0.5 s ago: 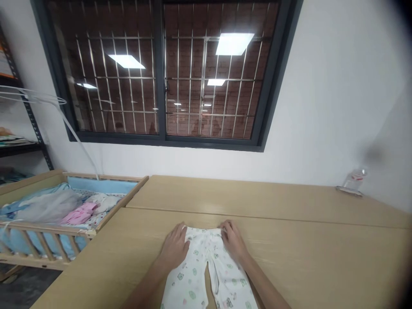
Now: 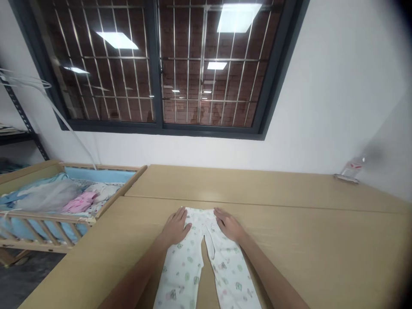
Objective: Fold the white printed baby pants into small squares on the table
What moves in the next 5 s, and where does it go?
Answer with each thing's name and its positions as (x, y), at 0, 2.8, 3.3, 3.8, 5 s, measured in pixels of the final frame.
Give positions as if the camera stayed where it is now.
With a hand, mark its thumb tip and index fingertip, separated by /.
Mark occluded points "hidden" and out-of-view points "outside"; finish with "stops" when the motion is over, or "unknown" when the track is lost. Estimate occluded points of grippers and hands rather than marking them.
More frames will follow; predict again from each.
white printed baby pants: (205, 256) (200, 243) (198, 242) (182, 247) (180, 244)
right hand: (218, 219)/(212, 212) (215, 200)/(218, 202) (211, 196)/(214, 194) (188, 195)/(187, 191) (157, 297)/(144, 274)

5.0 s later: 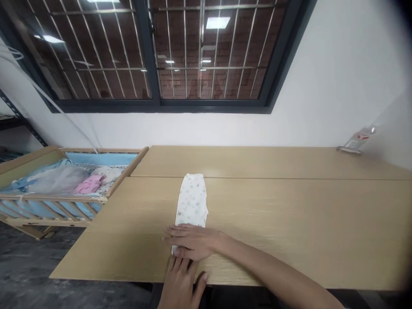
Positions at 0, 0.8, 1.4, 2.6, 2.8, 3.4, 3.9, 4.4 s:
white printed baby pants: (191, 213) (191, 213) (191, 213) (200, 212) (199, 206) (198, 200) stops
left hand: (201, 270)/(201, 254) (202, 271)/(203, 247) (180, 255)/(187, 245) (187, 226)/(191, 220) (191, 193)/(191, 193) (194, 185)/(193, 181) (203, 232)/(197, 217) (205, 230)/(199, 215)
right hand: (175, 255)/(161, 239) (186, 188)/(182, 180) (192, 218)/(186, 210) (215, 229)/(210, 218) (211, 195)/(208, 189) (205, 182)/(202, 180) (181, 226)/(170, 215) (190, 198)/(185, 189)

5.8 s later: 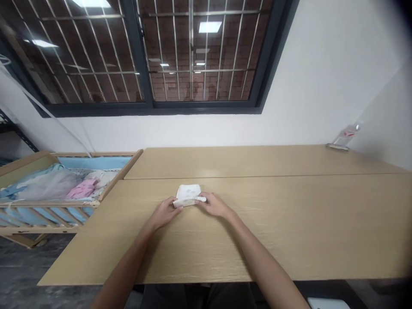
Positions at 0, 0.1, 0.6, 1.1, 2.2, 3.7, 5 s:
left hand: (181, 206)/(180, 204) (181, 203)/(180, 202) (180, 190)/(179, 191) (192, 193)/(188, 179) (189, 202)/(186, 186) (184, 203)/(182, 196) (207, 219)/(193, 204)
right hand: (197, 202)/(196, 201) (197, 197)/(196, 196) (199, 186)/(203, 180) (190, 194)/(188, 181) (194, 201)/(193, 184) (197, 189)/(198, 189) (188, 193)/(182, 186)

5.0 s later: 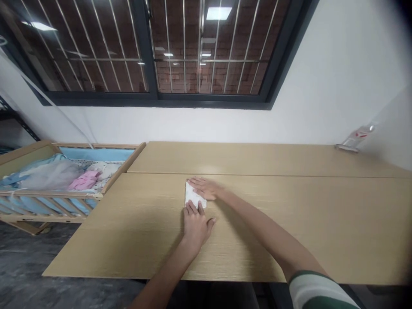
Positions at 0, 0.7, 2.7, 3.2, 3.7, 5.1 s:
white printed baby pants: (195, 195) (196, 196) hidden hidden (173, 254) (200, 217)
left hand: (213, 218)/(198, 201) (188, 193)/(180, 198) unknown
right hand: (193, 190)/(187, 182) (210, 177)/(207, 176) outside/(116, 306) unknown

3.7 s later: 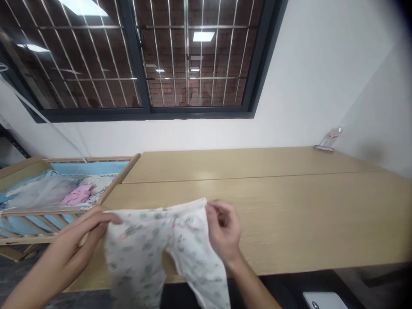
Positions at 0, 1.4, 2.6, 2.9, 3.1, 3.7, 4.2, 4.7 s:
white printed baby pants: (166, 249) (195, 222) (192, 221) (191, 220) (184, 221) (176, 227) (174, 227) (173, 223)
left hand: (116, 218)/(128, 214) (182, 192)/(178, 184) (242, 259)/(235, 254) (227, 242)/(227, 256) (204, 240)/(203, 259) (162, 257)/(159, 278) (153, 262)/(151, 272) (175, 286)/(176, 265)
right hand: (209, 207)/(207, 203) (208, 187)/(201, 183) unknown

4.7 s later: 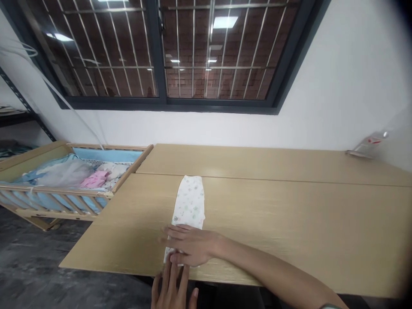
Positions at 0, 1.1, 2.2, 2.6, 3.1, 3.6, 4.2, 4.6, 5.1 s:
white printed baby pants: (187, 219) (187, 219) (201, 222) (201, 207) (202, 204) (197, 204) stops
left hand: (186, 282)/(188, 262) (178, 269)/(181, 253) (185, 255)/(193, 245) (189, 189)/(192, 187) (200, 197)/(197, 191) (206, 239)/(199, 225) (206, 238)/(201, 218) (187, 227)/(192, 218) (184, 214)/(188, 214)
right hand: (172, 261)/(159, 239) (192, 195)/(188, 187) (219, 251)/(211, 247) (211, 189)/(208, 191) (206, 185)/(203, 185) (186, 228)/(174, 216) (189, 196)/(184, 187) (195, 196)/(192, 193) (208, 226)/(199, 211)

